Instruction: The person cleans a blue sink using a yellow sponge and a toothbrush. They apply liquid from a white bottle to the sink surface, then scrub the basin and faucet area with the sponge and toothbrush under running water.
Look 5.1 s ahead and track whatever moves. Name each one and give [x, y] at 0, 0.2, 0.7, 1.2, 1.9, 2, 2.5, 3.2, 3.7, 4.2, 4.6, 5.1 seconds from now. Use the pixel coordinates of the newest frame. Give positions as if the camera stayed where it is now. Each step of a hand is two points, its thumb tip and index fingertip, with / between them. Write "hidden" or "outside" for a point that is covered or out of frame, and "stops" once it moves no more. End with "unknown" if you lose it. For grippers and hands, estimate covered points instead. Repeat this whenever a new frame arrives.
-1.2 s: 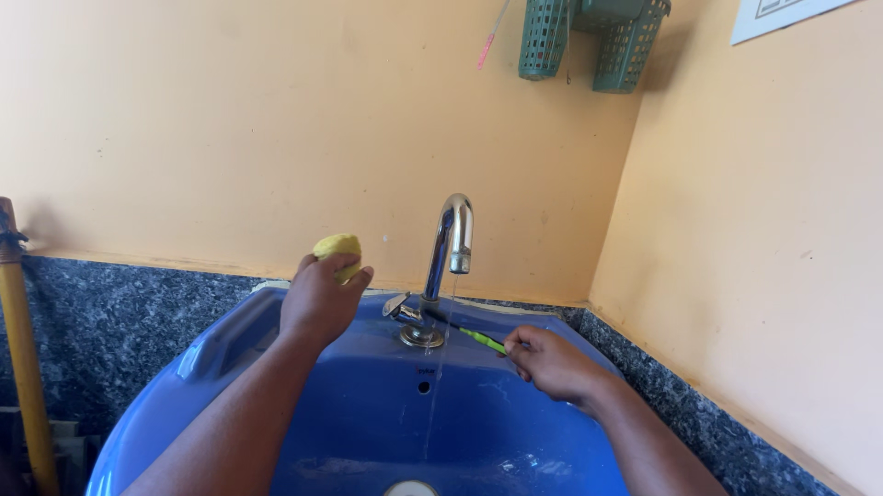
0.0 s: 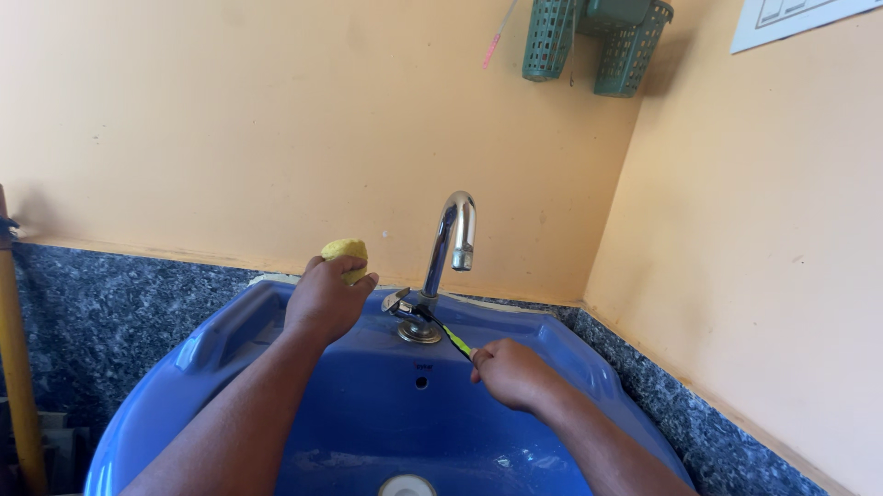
green and black toothbrush: [455, 340] [442, 336] [440, 337] [438, 339] [443, 331] [451, 327] [465, 321] [468, 318] [463, 321] [455, 325] [458, 344] [456, 344]
right hand: [473, 352]/[476, 383] [456, 346]/[455, 377] [456, 349]/[454, 380] [455, 354]/[454, 383] [460, 338]/[471, 341] [467, 332]/[477, 336] [485, 318]/[490, 324] [486, 313]/[496, 319] [481, 317]/[489, 323] [477, 323]/[483, 328] [476, 347]/[490, 371] [473, 351]/[486, 368]

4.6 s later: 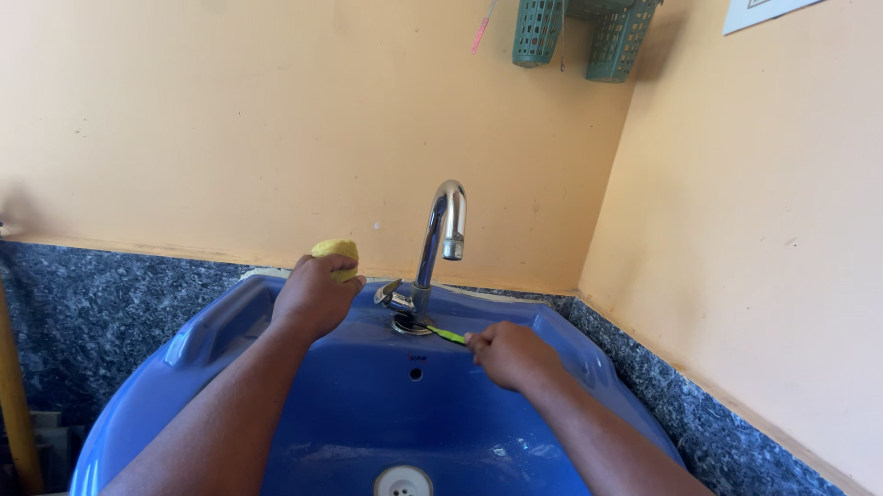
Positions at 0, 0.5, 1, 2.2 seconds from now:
green and black toothbrush: [450, 336] [447, 335] [427, 328] [457, 310]
right hand: [468, 338]/[482, 362] [465, 342]/[479, 359] [446, 335]/[448, 334] [475, 311]/[477, 305]

